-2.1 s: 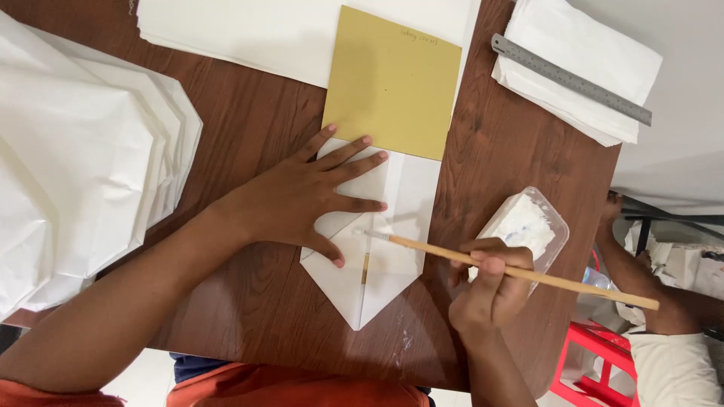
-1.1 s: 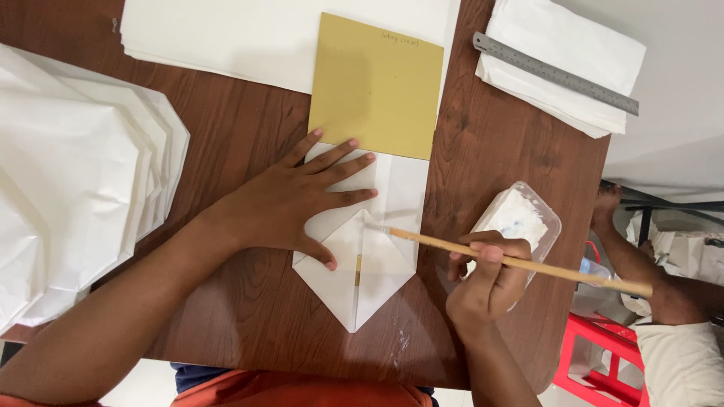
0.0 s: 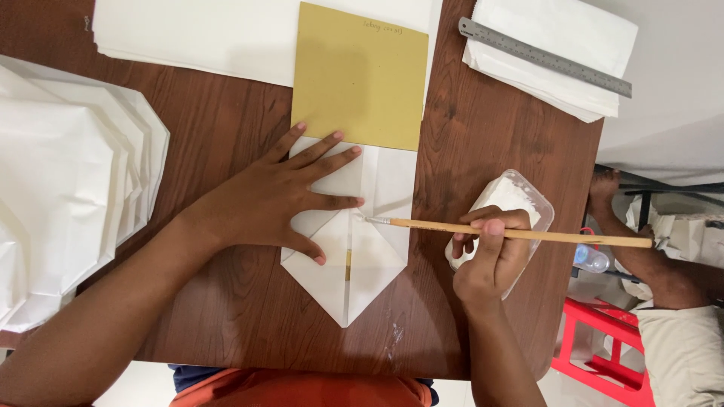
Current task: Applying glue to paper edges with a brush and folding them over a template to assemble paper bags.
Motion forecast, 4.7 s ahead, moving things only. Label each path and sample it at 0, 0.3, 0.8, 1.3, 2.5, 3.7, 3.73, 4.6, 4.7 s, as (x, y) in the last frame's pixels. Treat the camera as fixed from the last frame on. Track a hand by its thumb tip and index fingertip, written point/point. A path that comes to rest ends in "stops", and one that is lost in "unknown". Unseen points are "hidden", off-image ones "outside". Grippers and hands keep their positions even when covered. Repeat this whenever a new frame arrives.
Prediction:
wooden-handled glue brush: (506, 233) (505, 229) (513, 240) (519, 241) (500, 256) (512, 236) (513, 237) (588, 216) (582, 218)
left hand: (329, 263)/(362, 202) (329, 263)/(362, 203) (330, 263)/(362, 201) (328, 264)/(363, 202) (325, 268)/(363, 202) (320, 273)/(360, 200) (320, 273)/(360, 200) (334, 243)/(339, 204) (330, 238)/(337, 205)
right hand: (497, 221)/(480, 228) (497, 218)/(481, 230) (493, 231)/(478, 231) (498, 228)/(485, 233) (480, 244)/(471, 245) (502, 220)/(489, 228) (505, 223)/(491, 230) (599, 199)/(606, 208) (590, 199)/(604, 216)

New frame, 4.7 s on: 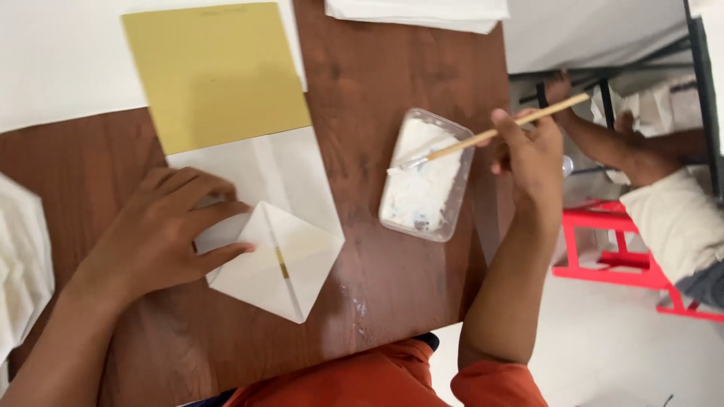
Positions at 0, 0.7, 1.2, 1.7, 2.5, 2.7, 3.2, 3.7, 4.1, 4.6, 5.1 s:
wooden-handled glue brush: (489, 135) (459, 139) stops
white paper bag: (262, 219) (262, 219) (262, 224) (255, 230) (255, 234) (253, 234) (255, 233) (254, 234) (256, 236) (253, 238) (258, 234)
left hand: (248, 245)/(243, 210) (247, 249)/(252, 213) (244, 246)/(250, 227) (238, 255)/(242, 245) (212, 265)/(235, 260) (212, 261)/(231, 266) (210, 259)/(217, 273) (224, 263)/(236, 266) (211, 263)/(227, 265) (254, 269)/(219, 267) (251, 267)/(222, 262)
right hand: (497, 112)/(517, 123) (472, 115)/(484, 147) (554, 162)/(534, 195) (275, 238)/(291, 228) (298, 239)/(286, 238) (294, 240)/(283, 240) (294, 238)/(290, 238) (293, 255)/(278, 249) (269, 275)/(263, 279) (258, 301)/(264, 290) (274, 256)/(291, 238)

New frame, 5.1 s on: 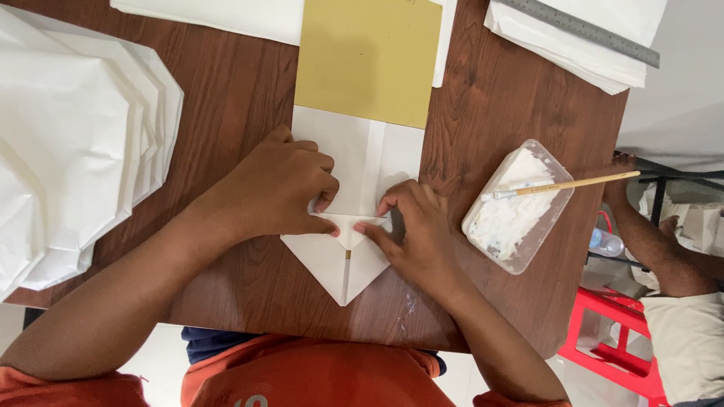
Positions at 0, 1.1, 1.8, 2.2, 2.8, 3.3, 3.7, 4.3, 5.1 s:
white paper bag: (353, 200) (352, 199) (356, 206) (365, 198) (357, 163) (357, 164) (364, 163) (346, 164) (354, 159)
yellow cardboard template: (366, 55) (366, 55) (366, 55) (380, 38) (371, 14) (365, 27) stops
left hand: (336, 228)/(312, 213) (334, 228)/(311, 214) (342, 156)/(301, 111) (350, 136)/(327, 79) (361, 175)/(359, 116) (356, 172)/(355, 115) (315, 197)/(338, 198) (309, 236)/(309, 250) (343, 238)/(340, 241)
right hand: (359, 225)/(383, 215) (377, 219)/(389, 206) (394, 211)/(411, 186) (405, 210)/(413, 185) (411, 239)/(417, 236) (344, 253)/(355, 261) (359, 249)/(365, 257) (378, 239)/(376, 232) (377, 235)/(375, 236)

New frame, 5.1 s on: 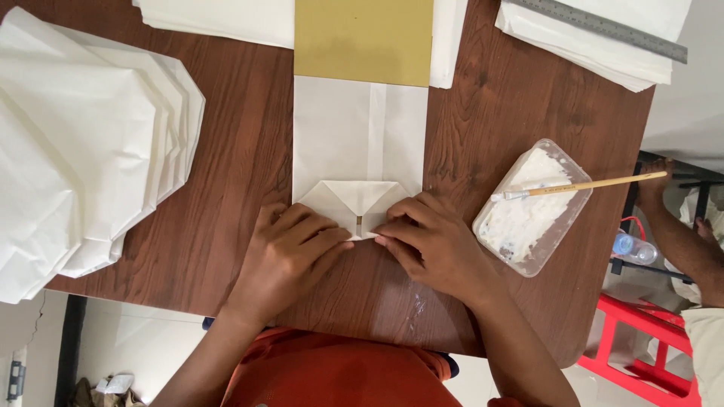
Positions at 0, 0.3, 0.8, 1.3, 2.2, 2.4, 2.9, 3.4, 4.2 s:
left hand: (347, 237)/(344, 240) (342, 231)/(341, 237) (349, 225)/(350, 226) (346, 217)/(348, 204) (345, 206)/(355, 197) (347, 212)/(339, 212) (343, 209)/(337, 217) (341, 206)/(326, 200) (348, 228)/(327, 205)
right hand: (381, 235)/(379, 236) (378, 234)/(380, 230) (378, 227)/(383, 228) (377, 224)/(382, 225) (378, 219)/(380, 223) (377, 218)/(380, 222) (370, 214)/(384, 210) (378, 223)/(387, 197) (375, 211)/(383, 191)

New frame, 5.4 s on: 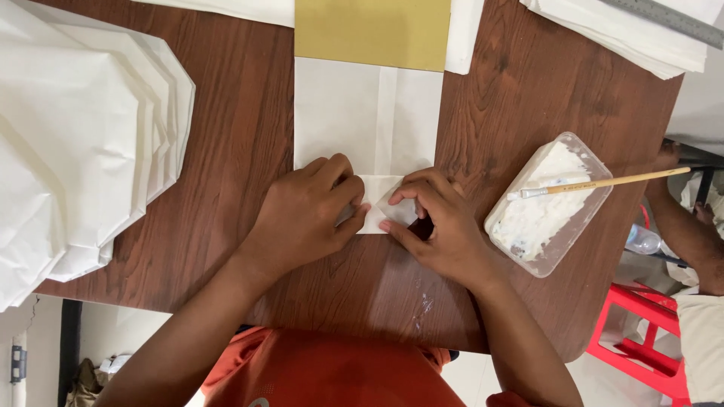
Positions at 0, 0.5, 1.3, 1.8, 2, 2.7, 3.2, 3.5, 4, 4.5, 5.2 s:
wooden-handled glue brush: (597, 183) (597, 183) (597, 183) (597, 183) (597, 183) (595, 187) outside (722, 315) outside (496, 323) (462, 331)
white paper bag: (366, 148) (365, 151) (362, 152) (365, 170) stops
left hand: (358, 199)/(350, 205) (359, 201)/(355, 188) (341, 243)/(353, 202) (339, 277)/(338, 265) (336, 279)/(335, 265) (369, 207)/(383, 150) (370, 198)/(386, 131) (361, 197)/(376, 128) (373, 184)/(398, 121) (396, 206)/(405, 113) (393, 205)/(401, 115)
right hand: (381, 223)/(390, 204) (366, 234)/(392, 207) (369, 199)/(396, 212) (372, 293)/(377, 269) (379, 336)/(384, 313) (680, 179)/(619, 181) outside/(719, 279) outside/(695, 295) outside (554, 361)/(528, 340) (508, 378)/(484, 345)

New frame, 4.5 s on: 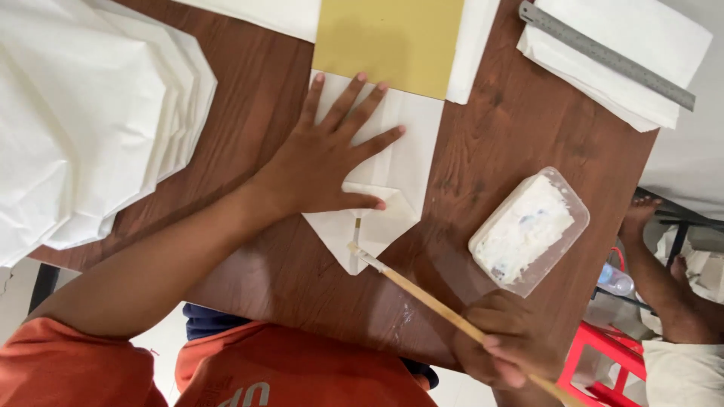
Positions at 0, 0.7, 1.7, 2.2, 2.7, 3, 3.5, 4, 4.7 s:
wooden-handled glue brush: (469, 329) (436, 333) (452, 339) (456, 336) (466, 338) (437, 332) (446, 331) (450, 334) (468, 338)
right hand: (519, 366)/(497, 347) (475, 378)/(456, 348) (484, 377)/(461, 346) (501, 385)/(475, 349) (513, 376)/(486, 347) (462, 377)/(451, 348) (469, 372)/(459, 344) (469, 368)/(456, 339) (500, 387)/(481, 350)

